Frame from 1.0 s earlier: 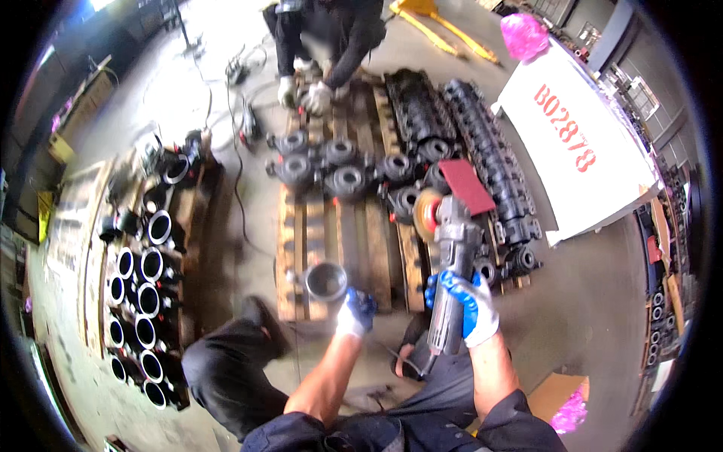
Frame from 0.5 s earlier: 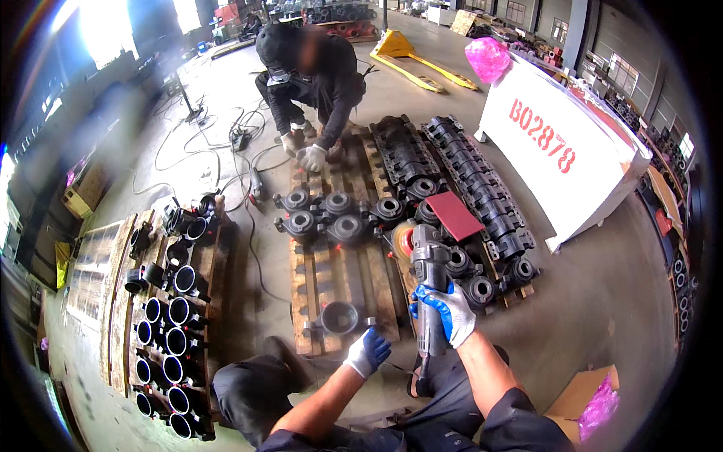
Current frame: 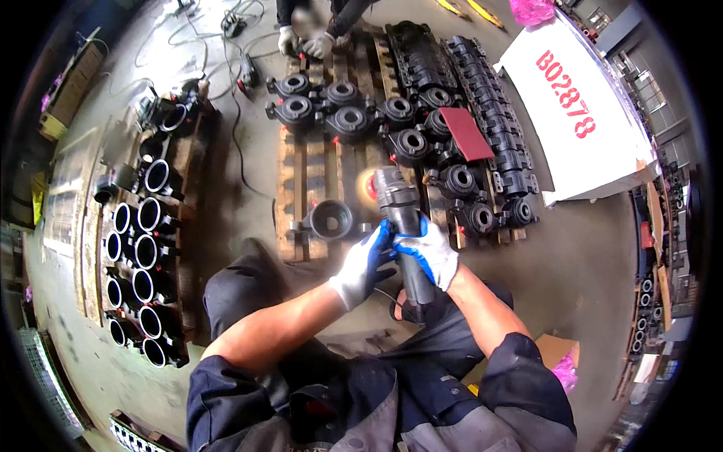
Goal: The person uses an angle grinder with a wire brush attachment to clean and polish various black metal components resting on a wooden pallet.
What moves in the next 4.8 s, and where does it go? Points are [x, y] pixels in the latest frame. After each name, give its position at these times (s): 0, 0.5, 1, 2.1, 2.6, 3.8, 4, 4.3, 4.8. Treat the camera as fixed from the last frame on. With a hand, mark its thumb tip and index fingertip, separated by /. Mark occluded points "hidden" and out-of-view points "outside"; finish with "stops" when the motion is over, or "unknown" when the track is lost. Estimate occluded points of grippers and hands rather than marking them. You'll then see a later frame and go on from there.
gray angle grinder with wire brush: [404, 232] [366, 242] [361, 242] [369, 237] [365, 239] [436, 201] [458, 200] [478, 201] [483, 201]
left hand: [387, 229]/[397, 232] [363, 228]/[374, 238] [353, 227]/[366, 236] [369, 225]/[375, 224] [369, 235]/[372, 230] [316, 215]/[304, 200] [300, 219]/[280, 199] [297, 235]/[290, 224] [291, 220]/[290, 216]
right hand: [397, 240]/[394, 219] [359, 251]/[356, 234] [350, 251]/[346, 237] [363, 244]/[358, 225] [361, 251]/[357, 237] [436, 208]/[421, 195] [457, 206]/[443, 192] [476, 211]/[460, 197] [486, 205]/[470, 193]

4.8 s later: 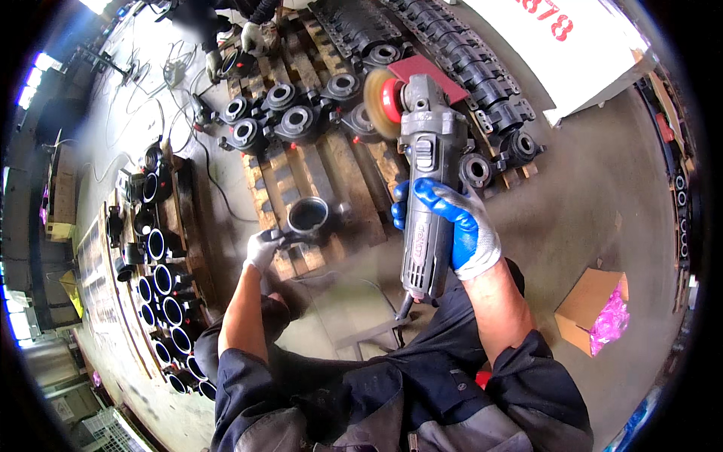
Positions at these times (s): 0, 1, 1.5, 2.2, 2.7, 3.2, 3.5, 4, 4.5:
gray angle grinder with wire brush: [429, 183] [424, 181] [430, 179] [441, 186] [429, 194] [377, 211] [353, 206] [332, 216] [329, 234]
black metal bearing housing: [308, 218] [306, 203] [309, 199] [315, 220] stops
left hand: [282, 239]/[281, 235] [273, 202]/[268, 199] [316, 215]/[313, 176] [327, 231]/[321, 195] [361, 285]/[353, 243] [357, 237]/[362, 212] [328, 212]/[346, 210] [304, 220]/[313, 213] [313, 218]/[323, 215]
right hand: [430, 190]/[413, 176] [424, 188]/[408, 165] [430, 190]/[413, 175] [440, 195]/[419, 184] [428, 197]/[408, 186] [390, 220]/[374, 207] [380, 198]/[361, 195] [355, 207]/[334, 205] [326, 246]/[323, 223]

